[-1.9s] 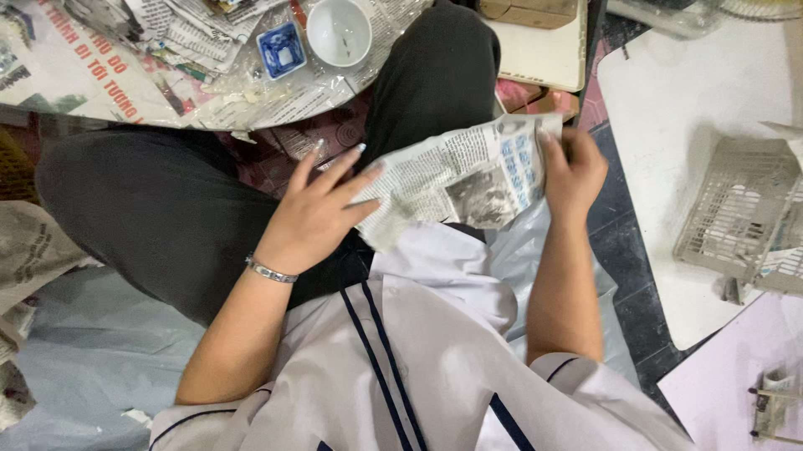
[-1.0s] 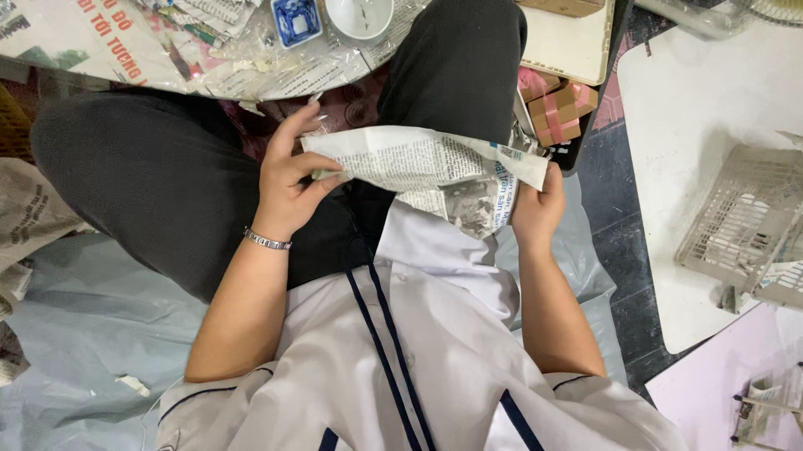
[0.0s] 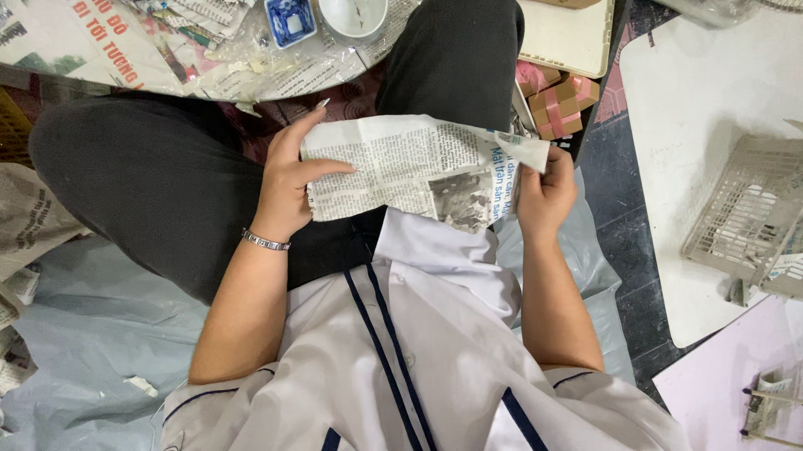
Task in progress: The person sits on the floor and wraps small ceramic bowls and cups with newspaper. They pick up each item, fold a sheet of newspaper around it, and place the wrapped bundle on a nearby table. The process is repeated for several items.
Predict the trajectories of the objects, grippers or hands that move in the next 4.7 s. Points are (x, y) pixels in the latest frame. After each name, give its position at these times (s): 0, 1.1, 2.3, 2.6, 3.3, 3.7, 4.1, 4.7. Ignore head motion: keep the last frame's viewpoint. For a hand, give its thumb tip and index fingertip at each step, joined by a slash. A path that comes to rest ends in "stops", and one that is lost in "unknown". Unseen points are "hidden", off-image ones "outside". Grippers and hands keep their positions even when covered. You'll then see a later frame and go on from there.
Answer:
newspaper sheet with blue headline: (417, 169) (456, 155) (424, 108) (425, 112) (405, 131) (493, 133) (508, 114) (448, 129)
clear glass vase: hidden hidden hidden (579, 29) (472, 133) (570, 152) (472, 223) (444, 219)
left hand: (343, 185)/(349, 168) (424, 239)/(451, 219) (498, 209)/(497, 113) (487, 153)/(492, 108) (475, 208)/(497, 190) (552, 136)/(543, 78) (497, 181)/(499, 109) (416, 182)/(435, 150)
right hand: (530, 155)/(536, 150) (514, 101)/(519, 81) outside (656, 28)/(638, 7) (508, 141)/(524, 100) (599, 203)/(603, 172) (493, 246)/(517, 215) (458, 236)/(480, 211)

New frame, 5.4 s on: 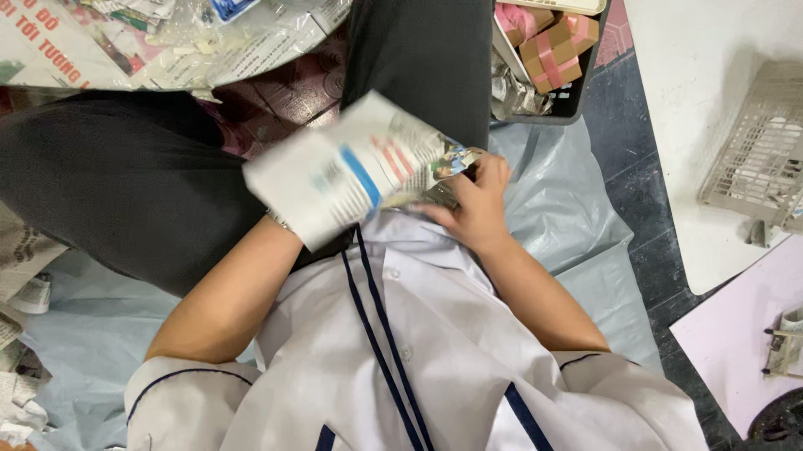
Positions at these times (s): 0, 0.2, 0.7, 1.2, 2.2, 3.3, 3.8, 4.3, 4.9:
newspaper sheet with blue headline: (364, 169) (361, 192) (411, 140) (394, 143) (404, 100) (411, 74) (409, 87) (404, 77) (408, 63)
left hand: (364, 174)/(365, 138) (370, 179)/(372, 145) (409, 167)/(414, 136) (416, 158)/(416, 123) (413, 154)/(423, 119) (417, 134)/(420, 89) (402, 145)/(396, 93) (391, 121)/(397, 83) (398, 113)/(391, 58)
right hand: (420, 211)/(445, 175) (431, 217)/(441, 199) (453, 195)/(463, 169) (459, 175)/(463, 163) (450, 148)/(460, 115) (455, 96)/(448, 65) (442, 125)/(432, 86) (439, 118)/(416, 73) (424, 86)/(417, 37)

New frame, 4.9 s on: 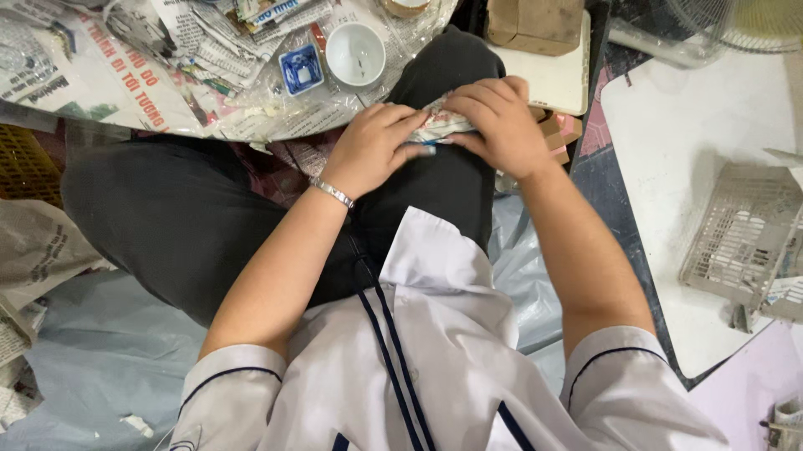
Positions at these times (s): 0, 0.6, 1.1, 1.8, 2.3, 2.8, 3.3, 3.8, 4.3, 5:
newspaper sheet with blue headline: (437, 123) (410, 181) (399, 232) (400, 207) (395, 195) (406, 173) (430, 184) (426, 180) (446, 187) hidden
left hand: (423, 161)/(423, 117) (404, 181)/(396, 153) (427, 251)/(412, 215) (404, 219)/(393, 198) (389, 206)/(384, 188) (384, 186)/(380, 184) (458, 224)/(502, 201) (447, 174)/(438, 153) (451, 200)/(457, 170) (448, 203)/(440, 194)
right hand: (447, 142)/(448, 104) (420, 162)/(428, 153) (407, 257)/(411, 205) (410, 212)/(412, 203) (408, 187)/(401, 163) (415, 187)/(420, 144) (429, 182)/(429, 160) (432, 183)/(436, 158) (432, 182)/(436, 158) (415, 214)/(410, 164)

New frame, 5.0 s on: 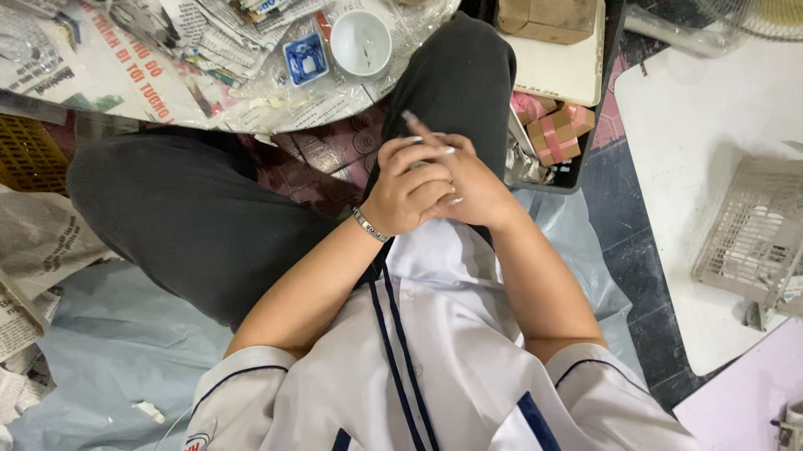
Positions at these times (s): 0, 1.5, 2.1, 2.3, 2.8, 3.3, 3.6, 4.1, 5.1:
newspaper sheet with blue headline: hidden hidden (339, 100) (326, 88) (266, 54) outside outside hidden hidden
left hand: (454, 199)/(445, 190) (421, 163)/(423, 152) (302, 125)/(302, 113) (305, 131)/(298, 112) (202, 35)/(233, 44) (168, 23)/outside (217, 24)/outside (247, 23)/(271, 18) (185, 37)/(220, 32)
right hand: (419, 209)/(415, 159) (406, 189)/(408, 158) (385, 71)/(337, 117) (368, 52)/(314, 93) (299, 21)/(296, 22) outside outside outside outside

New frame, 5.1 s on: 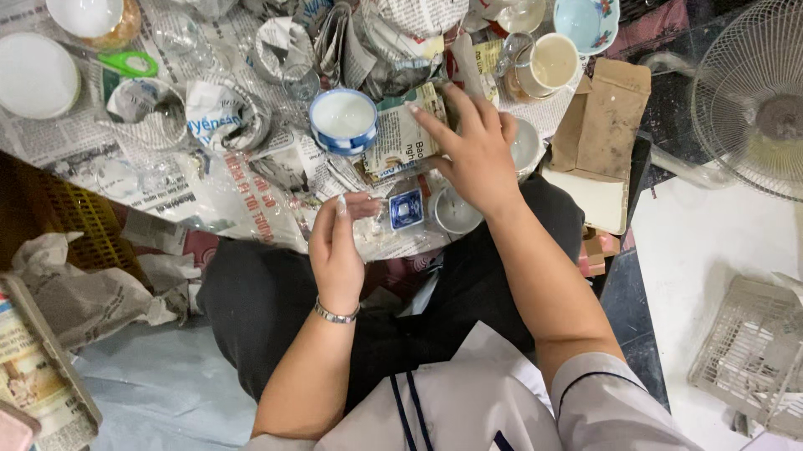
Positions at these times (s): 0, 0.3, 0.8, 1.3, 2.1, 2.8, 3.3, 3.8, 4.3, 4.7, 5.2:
torn newspaper piece with yellow print: (404, 128) (428, 130) (426, 228) (458, 279) (493, 311) (505, 265) (508, 281) (508, 274) (505, 277) (510, 281) (505, 268)
small blue square ceramic dish: (405, 209) (405, 209) (405, 209) (405, 209) (405, 209) (405, 209) (405, 209) (405, 209) (408, 197) (406, 204) (499, 297)
left hand: (342, 206)/(364, 198) (361, 212)/(367, 198) (432, 257)/(428, 248) (405, 300)/(409, 295) (475, 340)/(428, 291) (373, 287)/(354, 257) (183, 196)/(118, 163) (412, 235)/(406, 210) (412, 212)/(402, 207) (401, 210)/(395, 185) (473, 295)/(485, 285)
right hand: (433, 161)/(423, 121) (473, 158)/(469, 142) (443, 292)/(462, 242) (540, 294)/(498, 280) (536, 325)/(529, 303) (560, 298)/(586, 280) (533, 322)/(533, 297) (507, 330)/(548, 274) (505, 330)/(548, 273) (506, 333)/(548, 274) (516, 312)/(552, 268)

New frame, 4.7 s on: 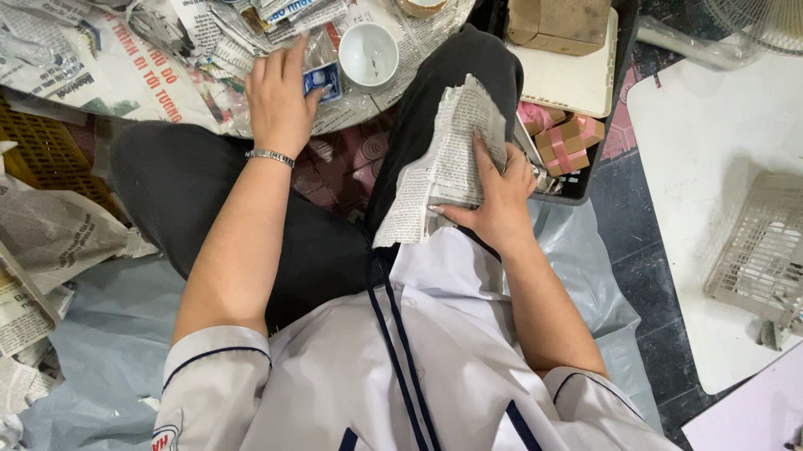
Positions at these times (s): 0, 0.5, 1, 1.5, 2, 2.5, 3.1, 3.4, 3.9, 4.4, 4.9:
torn newspaper piece with yellow print: (445, 163) (443, 151) (449, 143) (438, 153) (438, 152) (434, 159) (431, 152) (433, 145) (426, 138) (427, 139) (433, 141)
small blue square ceramic dish: (321, 83) (391, 145) (453, 173) (452, 177) (451, 180) (442, 195) (457, 204) (455, 198) hidden hidden hidden
left hand: (318, 92)/(304, 58) (362, 145)/(373, 131) (452, 164)/(446, 141) (440, 169)/(435, 126) (447, 170)/(442, 130) (442, 175)/(438, 127) (428, 167)/(437, 144) (435, 172)/(439, 159) (443, 213)/(448, 165) (429, 202)/(437, 162) (400, 197)/(351, 176)
right hand: (438, 217)/(476, 140) (452, 196)/(484, 135) (487, 205)/(501, 159) (455, 232)/(456, 196) (502, 181)/(489, 172) (481, 201)/(458, 190) (470, 210)/(461, 195) (469, 205)/(461, 194) (451, 190)/(452, 177) (452, 200)/(445, 186) (453, 173)/(459, 168)

